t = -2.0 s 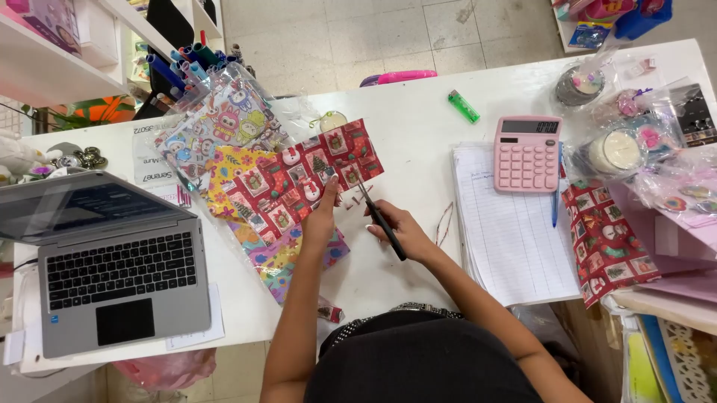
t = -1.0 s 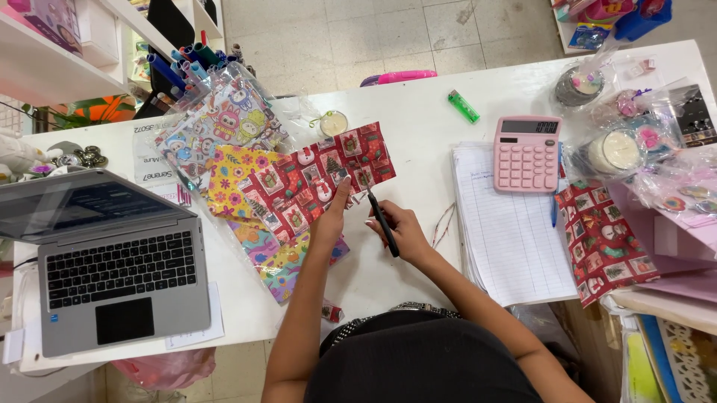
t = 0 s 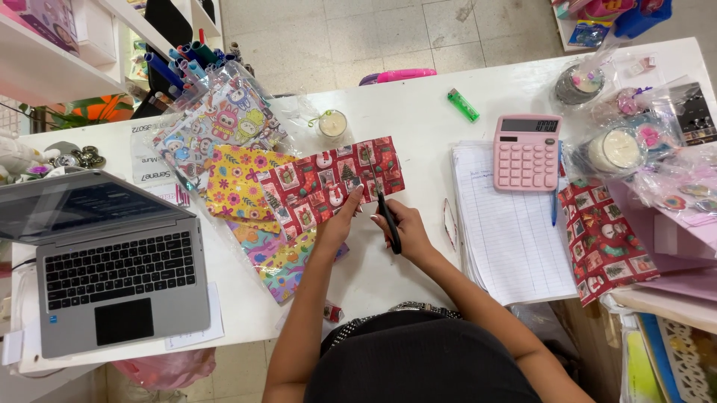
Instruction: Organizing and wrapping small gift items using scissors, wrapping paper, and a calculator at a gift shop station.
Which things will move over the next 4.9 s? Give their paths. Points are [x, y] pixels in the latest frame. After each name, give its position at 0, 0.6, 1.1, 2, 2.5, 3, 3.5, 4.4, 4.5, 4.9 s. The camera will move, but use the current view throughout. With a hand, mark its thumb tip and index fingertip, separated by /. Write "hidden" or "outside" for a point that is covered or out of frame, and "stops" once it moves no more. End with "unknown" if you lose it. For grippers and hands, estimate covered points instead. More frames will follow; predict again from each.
red Christmas wrapping paper pouch: [325, 188] [322, 189] [338, 189] [358, 184] [374, 174] [375, 179] [369, 179] stops
black-handled scissors: [383, 206] [383, 194] [399, 173] [411, 170] stops
small red wrapping paper offcut: [389, 166] [404, 136] stops
left hand: [361, 202]/[355, 215] [361, 199]/[356, 218] [355, 225]/[343, 237] [347, 193]/[347, 205] [386, 227]/[383, 204] [368, 221]/[372, 217] [363, 210]/[364, 209] [382, 228]/[387, 215] [385, 231]/[387, 213] [381, 238]/[383, 217]
right hand: [372, 216]/[376, 219] [375, 209]/[381, 212] [407, 195]/[411, 182] [371, 219]/[373, 216] [383, 214]/[384, 210] [392, 221]/[391, 218] [392, 212]/[390, 203] [394, 205]/[395, 198] [394, 204]/[395, 198] [383, 231]/[373, 217]

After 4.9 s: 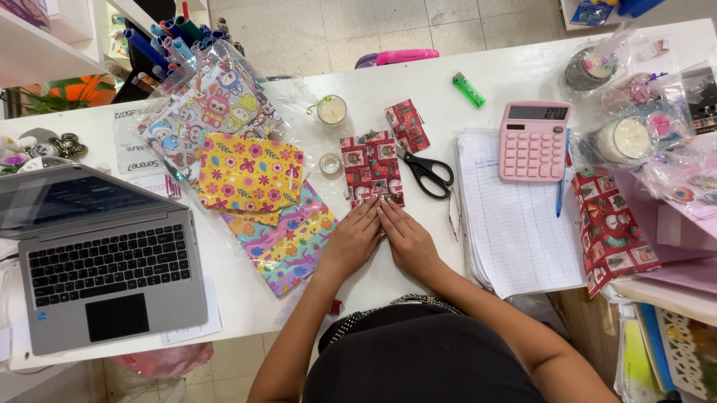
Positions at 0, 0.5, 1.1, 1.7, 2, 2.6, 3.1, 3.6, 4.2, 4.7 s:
small roll of clear tape: [330, 165] [330, 165] [330, 165] [330, 165] [330, 165] [338, 171] [386, 206] [393, 214] stops
left hand: [383, 233]/[385, 211] [376, 234]/[378, 210] [384, 227]/[389, 202] [362, 227]/[360, 204] [354, 206]/[356, 200] [343, 181]/[327, 163] [391, 222]/[377, 199] [385, 216]/[381, 204] [390, 220]/[384, 222] [389, 219]/[382, 208]
right hand: [386, 227]/[376, 212] [389, 230]/[391, 206] [389, 229]/[393, 200] [384, 227]/[396, 197] [384, 226]/[395, 197] [381, 222]/[384, 196] [391, 196]/[383, 191] [396, 202]/[387, 197] stops

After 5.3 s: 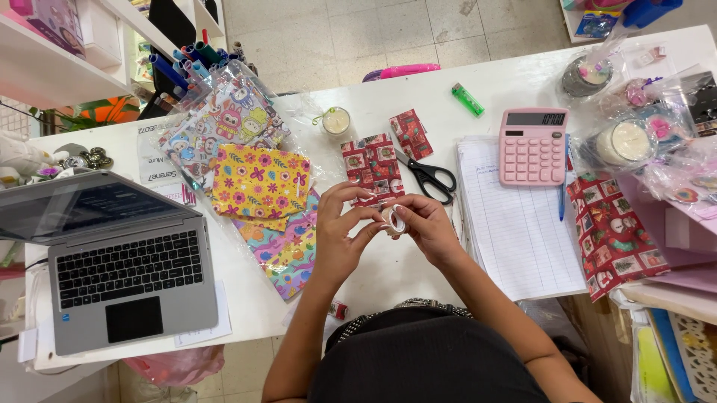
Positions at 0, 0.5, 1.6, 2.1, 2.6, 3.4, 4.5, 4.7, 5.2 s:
small roll of clear tape: [393, 221] [393, 218] [389, 213] [401, 211] [410, 203] [405, 203] [396, 189] stops
left hand: [387, 221]/[380, 218] [391, 222]/[382, 223] [377, 207]/[376, 208] [370, 209]/[373, 210] [361, 206]/[364, 207] [368, 206]/[371, 206] [361, 200]/[360, 198] stops
right hand: [395, 208]/[386, 205] [396, 204]/[387, 204] [381, 227]/[384, 211] [389, 215]/[406, 223] [397, 204]/[413, 219] [394, 210]/[400, 210] [380, 192]/[395, 190] stops

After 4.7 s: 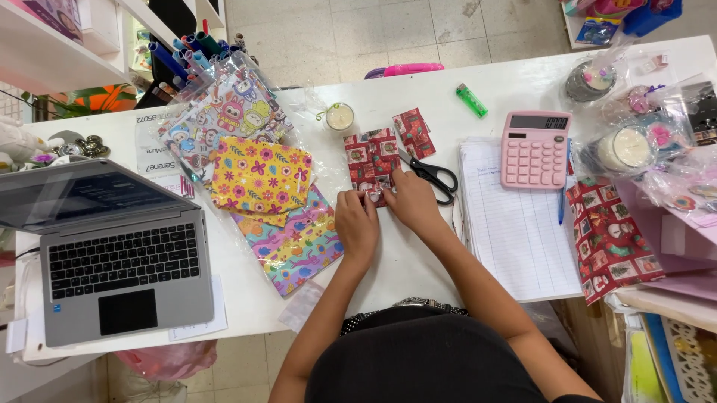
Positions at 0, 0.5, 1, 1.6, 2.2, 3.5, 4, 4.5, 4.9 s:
left hand: [364, 197]/[364, 197] [367, 197]/[364, 198] [365, 199]/[366, 193] [370, 206]/[373, 195] [367, 205]/[366, 195] [377, 207]/[383, 190] [379, 206]/[385, 187] [385, 204]/[387, 186] [392, 198]/[387, 182]
right hand: [382, 189]/[396, 188] [383, 189]/[396, 188] [383, 191]/[396, 185] [386, 193]/[403, 182] [394, 190]/[407, 181] [390, 194]/[399, 189] [394, 190]/[402, 189] [397, 201]/[397, 167] [399, 188]/[400, 168]

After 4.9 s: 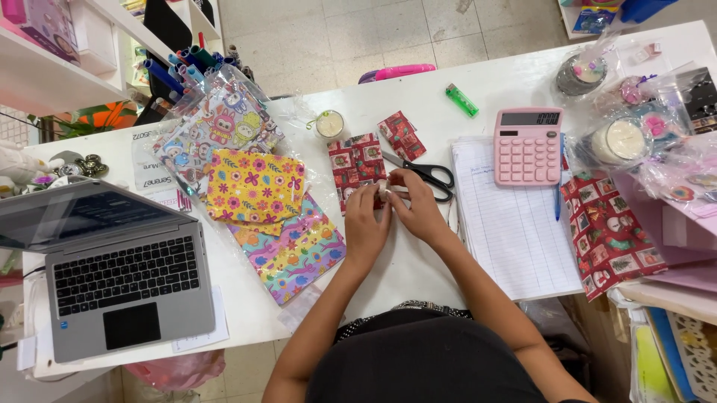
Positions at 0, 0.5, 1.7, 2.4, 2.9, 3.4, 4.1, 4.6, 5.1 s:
black-handled scissors: [412, 168] [404, 170] [424, 199] [416, 194] [413, 191] [414, 187] [416, 174] stops
small roll of clear tape: [387, 189] [384, 186] [383, 174] [389, 174] [387, 171] [377, 165] [394, 182] [401, 174] [401, 174]
left hand: [384, 202]/[378, 186] [377, 194]/[374, 187] [373, 171]/[375, 165] [380, 174]/[382, 165] [381, 174]/[379, 166] [369, 170]/[368, 162] [375, 193]/[375, 179] [380, 201]/[389, 189] [368, 209]/[364, 197]
right hand: [389, 192]/[390, 173] [419, 193]/[420, 173] [433, 221]/[441, 196] [432, 211]/[429, 188] [429, 208]/[424, 187] [430, 206]/[426, 186] [400, 195]/[399, 181] [400, 192]/[395, 184] [389, 199]/[386, 189]

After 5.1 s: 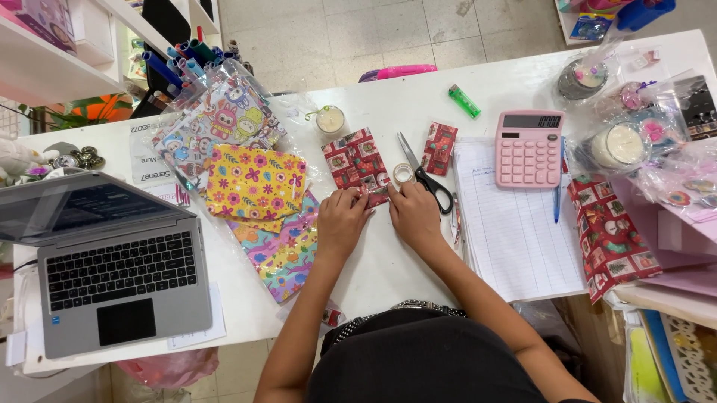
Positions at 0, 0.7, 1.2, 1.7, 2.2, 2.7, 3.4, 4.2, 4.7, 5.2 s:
red Christmas wrapping paper pouch: [357, 168] [359, 165] [364, 166] [388, 165] [376, 177] [387, 194] [399, 202] [395, 173] [383, 190] [398, 199]
left hand: [371, 208]/[366, 196] [371, 206]/[371, 196] [371, 204]/[374, 199] [361, 186]/[364, 184] [385, 193]/[388, 191] [376, 191]/[377, 186] [394, 204]/[391, 195] [362, 180]/[359, 178] [369, 180]/[367, 173] [388, 205]/[387, 204]
right hand: [392, 198]/[389, 188] [380, 206]/[374, 191] [382, 203]/[377, 193] [406, 193]/[399, 188] [404, 197]/[399, 193] [397, 205]/[406, 175] [430, 177]/[434, 171] [403, 197]/[424, 173] [391, 211]/[396, 197] [414, 201]/[417, 195]

